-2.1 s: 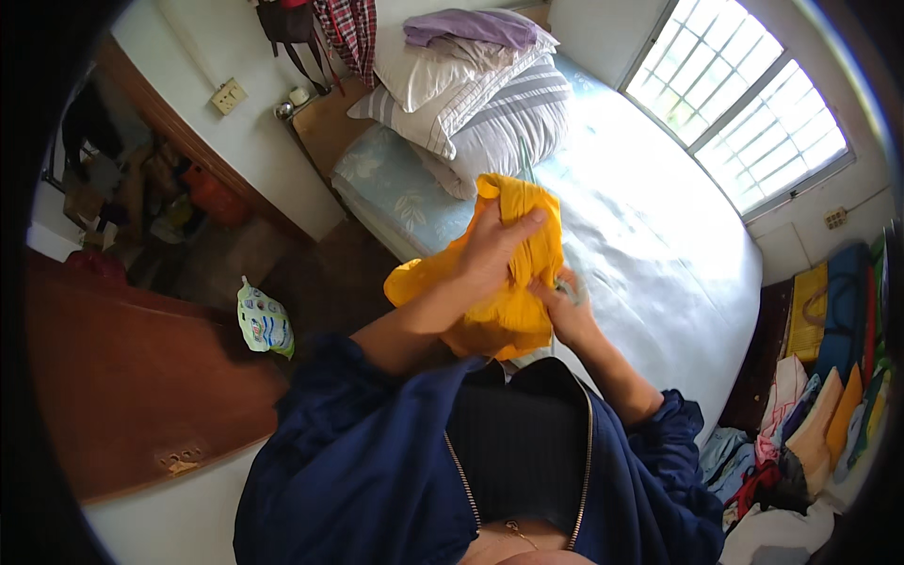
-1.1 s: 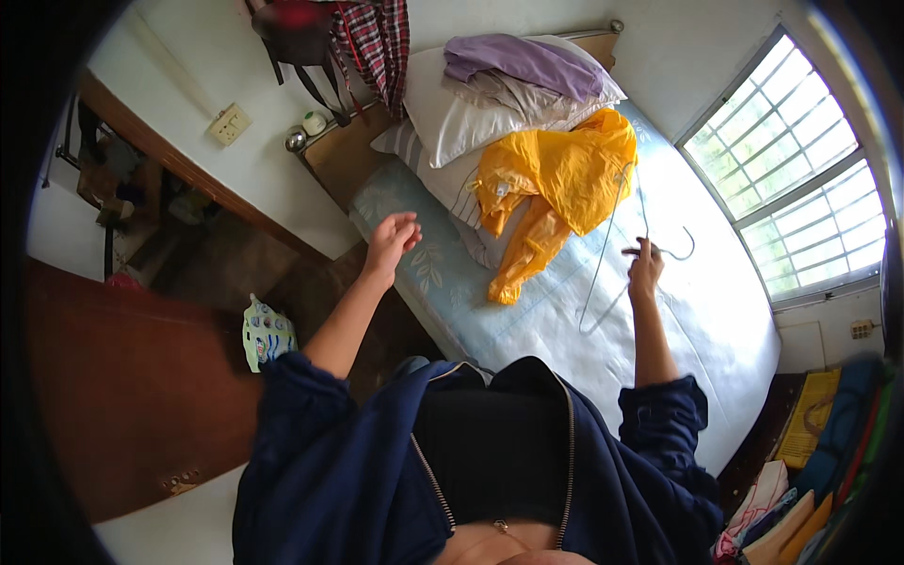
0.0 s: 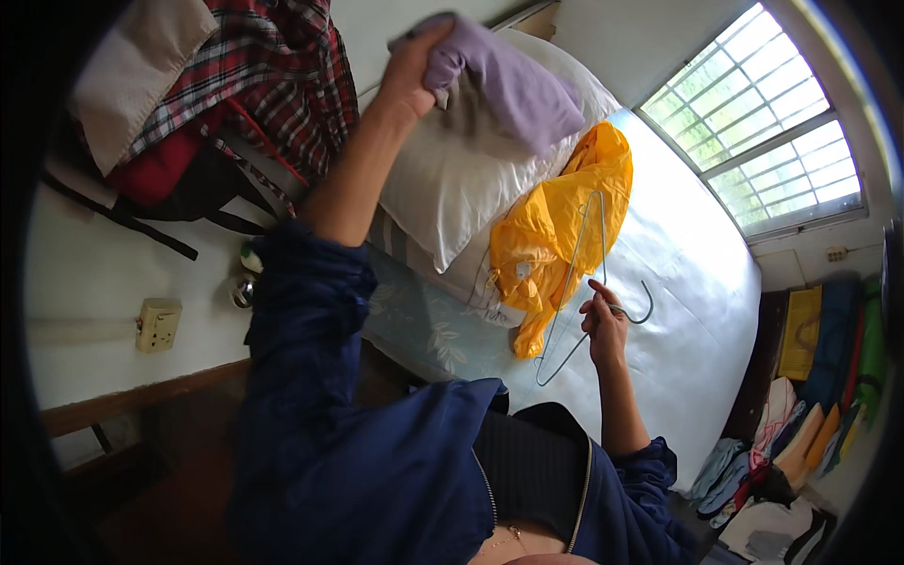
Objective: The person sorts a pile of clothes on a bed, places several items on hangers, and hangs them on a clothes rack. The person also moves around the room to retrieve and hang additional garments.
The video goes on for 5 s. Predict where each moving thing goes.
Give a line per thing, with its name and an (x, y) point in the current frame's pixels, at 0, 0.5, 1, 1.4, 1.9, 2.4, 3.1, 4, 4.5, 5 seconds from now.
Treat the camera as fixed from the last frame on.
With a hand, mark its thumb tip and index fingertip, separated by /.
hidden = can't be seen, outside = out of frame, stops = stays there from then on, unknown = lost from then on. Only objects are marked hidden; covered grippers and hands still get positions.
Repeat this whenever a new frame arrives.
teal wire hanger: (590, 290) (609, 325) (609, 330) (552, 375) (495, 405) (376, 509) (306, 489) (354, 558) outside outside
lilac and beige clothes: (501, 82) (435, 149) (445, 138) (438, 167) (438, 167) (438, 167) hidden hidden hidden hidden
left hand: (449, 34)/(457, 31) (454, 14)/(446, 17) (445, 200)/(439, 176) (426, 439)/(424, 434) (462, 502)/(462, 499) (383, 515)/(380, 509) (324, 516)/(316, 516) outside outside unknown
right hand: (600, 296)/(592, 284) (615, 317)/(610, 308) (611, 335)/(606, 327) (575, 372)/(572, 376) (512, 403)/(515, 403) (371, 507)/(369, 503) (303, 473)/(305, 466) (352, 558)/(352, 552) outside outside

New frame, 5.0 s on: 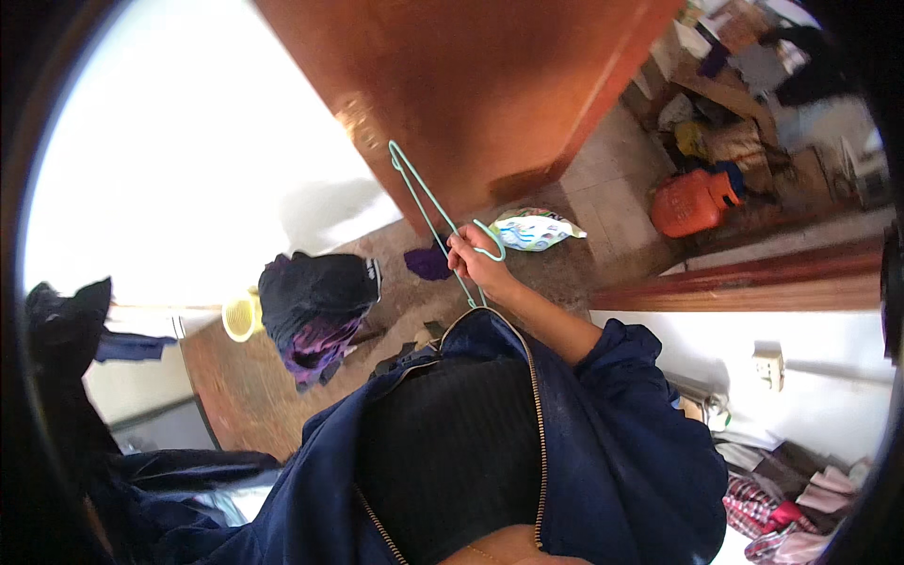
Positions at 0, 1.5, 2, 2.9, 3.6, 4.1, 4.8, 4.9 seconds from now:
teal wire hanger: (448, 229) (742, 105) (722, 95) hidden (755, 168) (720, 128) (724, 110) (721, 97)
dark navy trousers: (78, 395) (723, 73) (712, 75) (766, 86) (727, 102) (703, 86) (719, 108) (715, 97)
right hand: (454, 236)/(450, 244) (728, 87)/(731, 95) (713, 109)/(721, 106) (824, 109)/(824, 106) (756, 166)/(753, 171) (728, 136)/(720, 139) (736, 100)/(732, 101) (733, 84)/(731, 86)

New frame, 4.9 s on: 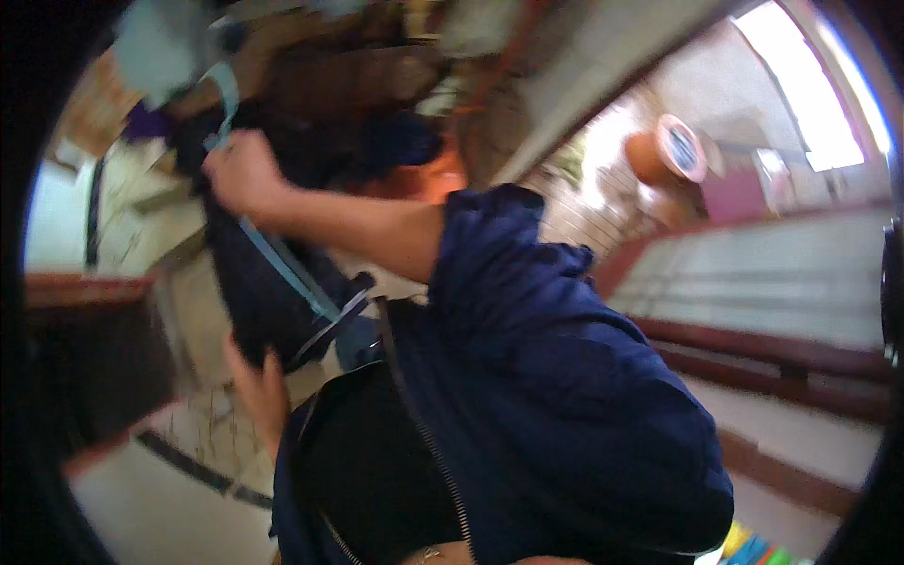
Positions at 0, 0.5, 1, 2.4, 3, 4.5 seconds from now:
teal wire hanger: (261, 226) (197, 77) (143, 119) (103, 182) (60, 230) hidden
dark navy trousers: (268, 268) (169, 191) (141, 260) (94, 272) (102, 297) (175, 2)
left hand: (264, 348)/(237, 324) (266, 285)/(238, 252) (113, 223)/(102, 215) (62, 228)/(53, 221) (78, 262)/(65, 241) (188, 194)/(192, 186)
right hand: (215, 166)/(221, 172) (151, 118)/(147, 119) (113, 183)/(120, 180) (171, 195)/(170, 191) (81, 258)/(87, 260) unknown

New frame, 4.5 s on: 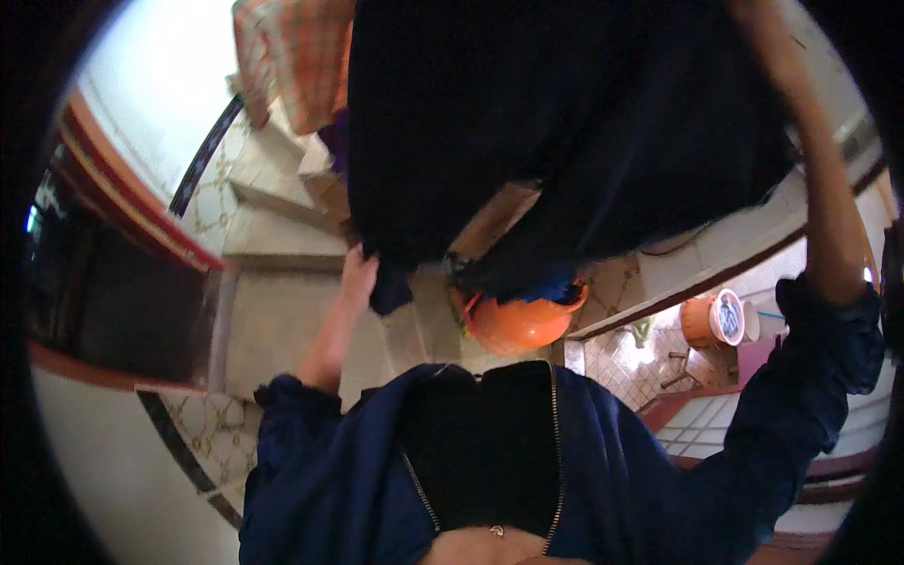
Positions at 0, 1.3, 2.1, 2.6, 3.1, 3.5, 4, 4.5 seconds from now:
teal wire hanger: hidden (792, 506) hidden hidden hidden hidden outside (766, 483)
dark navy trousers: (558, 120) (706, 487) outside outside outside outside outside (690, 508)
left hand: (378, 247)/(380, 241) (650, 420)/(659, 415) (569, 512)/(570, 518) (600, 540)/(594, 537) (608, 560)/(598, 559) (581, 518)/(578, 522) (671, 492)/(663, 497) (684, 456)/(692, 444)
right hand: outside (762, 517)/(768, 524) unknown

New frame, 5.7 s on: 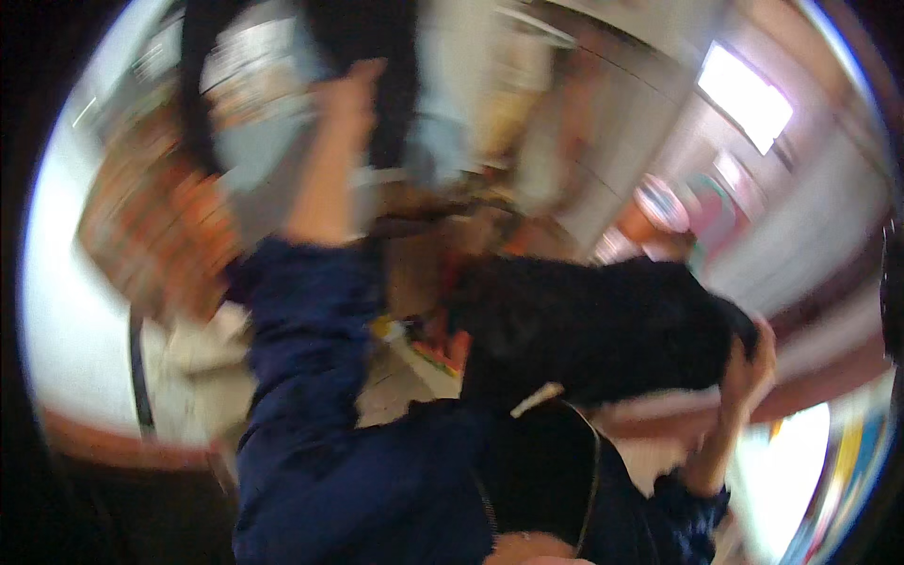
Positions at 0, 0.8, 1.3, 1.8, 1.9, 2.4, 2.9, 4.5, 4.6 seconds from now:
dark navy trousers: (600, 328) (744, 504) (748, 528) (749, 545) (749, 548) (762, 504) (816, 477) hidden hidden
left hand: (352, 95)/(333, 68) (420, 131)/(378, 113) (650, 242)/(658, 227) (695, 413)/(702, 420) (706, 428)/(711, 435) (731, 435)/(732, 435) (777, 459)/(789, 442) unknown

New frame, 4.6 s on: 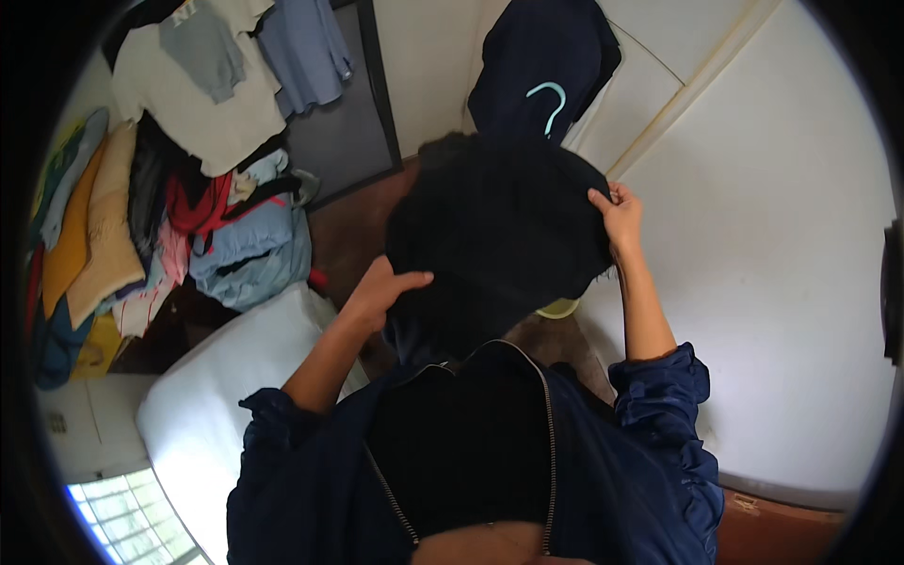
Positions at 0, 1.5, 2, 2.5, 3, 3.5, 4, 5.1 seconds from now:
teal wire hanger: (552, 116) hidden outside outside hidden hidden hidden hidden
dark navy trousers: (494, 237) (548, 64) (563, 66) (563, 66) hidden hidden hidden hidden
stool piled with dark clothes: (630, 491) (630, 491) (630, 491) (630, 491) (630, 491) (626, 455) (633, 387) (615, 344)
left hand: (431, 277)/(433, 258) (517, 72)/(529, 62) (479, 160)/(483, 163) (534, 305)/(536, 309) (667, 415)/(659, 409) (669, 427)/(659, 433) (667, 352)/(655, 352) (631, 470)/(627, 469)
right hand: (591, 195)/(596, 189) (597, 48)/(610, 40) (391, 340)/(391, 345) (398, 412)/(399, 413) (560, 506)/(554, 507) (623, 485)/(612, 498) (635, 434)/(640, 438) (631, 546)/(627, 545)

